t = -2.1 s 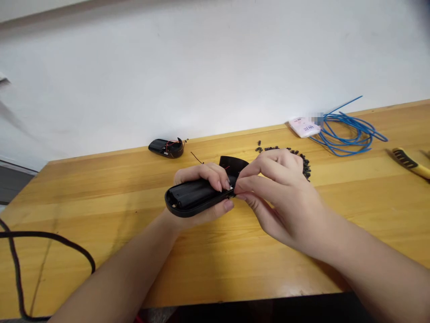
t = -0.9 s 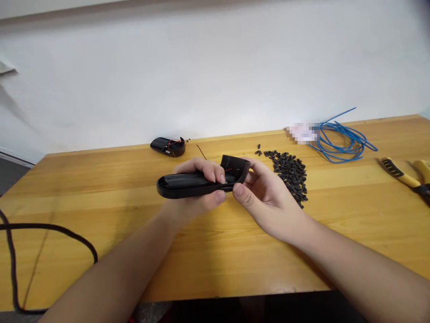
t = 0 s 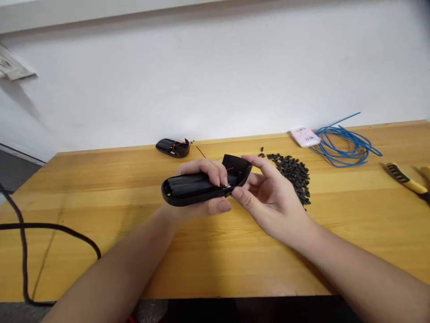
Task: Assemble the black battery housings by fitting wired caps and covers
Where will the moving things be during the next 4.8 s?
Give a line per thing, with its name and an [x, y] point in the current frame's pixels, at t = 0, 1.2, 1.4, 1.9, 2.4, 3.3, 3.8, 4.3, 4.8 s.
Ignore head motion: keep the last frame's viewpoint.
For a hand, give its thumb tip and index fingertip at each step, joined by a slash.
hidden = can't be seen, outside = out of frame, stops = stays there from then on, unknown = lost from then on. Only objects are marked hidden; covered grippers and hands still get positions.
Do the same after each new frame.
black battery housing with wires: [206, 185] [221, 181] [231, 175] [236, 172] [237, 173] [245, 175] [247, 181] [249, 178] [242, 174]
small black switch cap: [229, 193] [234, 201] [236, 199] [238, 192] [238, 191] [247, 195] [245, 200] [250, 198] [245, 192]
left hand: [233, 211]/[214, 189] [235, 211]/[222, 156] [235, 211]/[214, 152] [235, 199]/[215, 155] [236, 197]/[224, 159] [240, 229]/[231, 161] [246, 218]/[230, 162] [243, 220]/[234, 163] [235, 201]/[228, 163]
right hand: [233, 192]/[239, 162] [234, 202]/[252, 152] [235, 203]/[257, 154] [238, 199]/[259, 148] [237, 195]/[258, 147] [237, 205]/[266, 142] [238, 203]/[260, 158] [235, 203]/[259, 158] [239, 197]/[254, 156]

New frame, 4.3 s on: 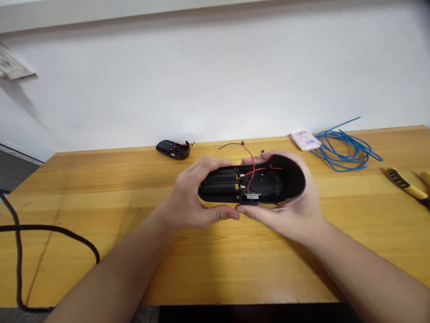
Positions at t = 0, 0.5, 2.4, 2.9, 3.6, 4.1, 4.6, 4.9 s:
black battery housing with wires: [173, 149] [173, 149] [169, 152] [202, 158] [224, 169] [231, 162] [235, 172] [232, 173]
left hand: [245, 226]/[236, 167] [237, 205]/[230, 167] [187, 157]/[186, 156] [207, 157]/[206, 157] [196, 151]/[208, 149] [203, 156]/[194, 151] [225, 172]/[232, 164] [221, 170]/[227, 169]

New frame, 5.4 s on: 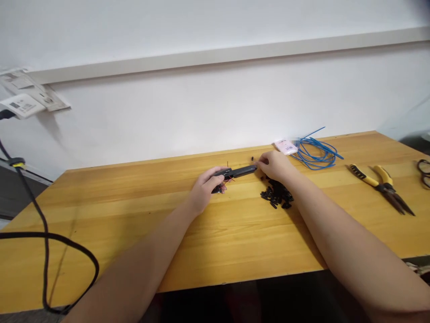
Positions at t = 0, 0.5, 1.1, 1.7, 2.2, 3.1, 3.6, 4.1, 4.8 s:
black battery housing with wires: [232, 175] [233, 174] [233, 179] [235, 183] [231, 179] [235, 184] [235, 186] [234, 179] [232, 179]
small black switch cap: hidden hidden hidden [248, 165] [242, 176] [242, 175] [243, 171] [244, 167] [234, 178]
left hand: [224, 175]/[229, 170] [227, 177]/[232, 169] [230, 184]/[233, 172] [232, 187]/[237, 174] [228, 182]/[233, 169] [233, 188]/[241, 178] [233, 190]/[242, 180] [228, 184]/[236, 173] [228, 182]/[234, 172]
right hand: [255, 162]/[260, 168] [261, 187]/[272, 189] unknown

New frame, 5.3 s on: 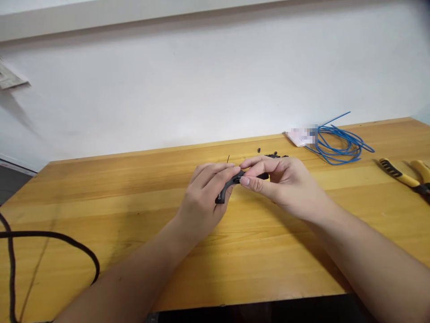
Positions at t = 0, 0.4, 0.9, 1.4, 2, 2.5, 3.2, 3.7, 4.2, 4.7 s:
black battery housing with wires: [237, 179] [238, 180] [239, 179] [241, 180] [239, 178] [239, 179] [235, 179] [234, 177] [235, 179] [229, 191]
left hand: [231, 184]/[240, 173] [231, 185]/[243, 174] [231, 185]/[241, 174] [235, 190]/[242, 176] [235, 185]/[243, 174] [234, 185]/[244, 175] [238, 191]/[242, 176] [236, 189]/[241, 179] [233, 172]/[236, 172] [225, 173]/[232, 179]
right hand: [240, 182]/[242, 182] [240, 187]/[245, 184] [240, 187]/[245, 172] [241, 189]/[251, 179] [239, 188]/[249, 181] [241, 184]/[244, 181] [246, 187]/[248, 189] [244, 186]/[250, 189] [240, 181]/[237, 169] [231, 205]/[223, 175]

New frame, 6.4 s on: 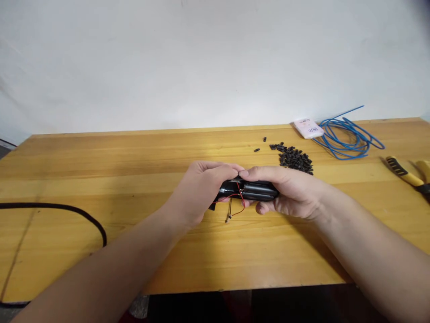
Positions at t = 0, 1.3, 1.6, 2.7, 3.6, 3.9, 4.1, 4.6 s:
black battery housing with wires: [242, 189] [251, 181] [248, 179] [246, 183] [240, 199] [239, 199] [239, 197] [243, 196]
right hand: [237, 175]/[233, 184] [245, 206]/[244, 152] [240, 200]/[234, 170] [242, 155]/[228, 198] [237, 166]/[220, 215] [239, 166]/[218, 201] [240, 164]/[219, 208] [245, 167]/[224, 213]

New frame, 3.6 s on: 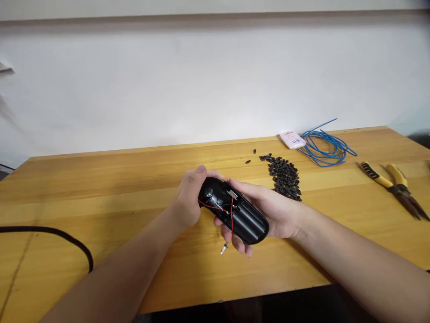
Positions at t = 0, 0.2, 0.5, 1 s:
right hand: [230, 179]/[216, 226] [230, 180]/[213, 213] [231, 179]/[215, 219] [235, 181]/[219, 224]

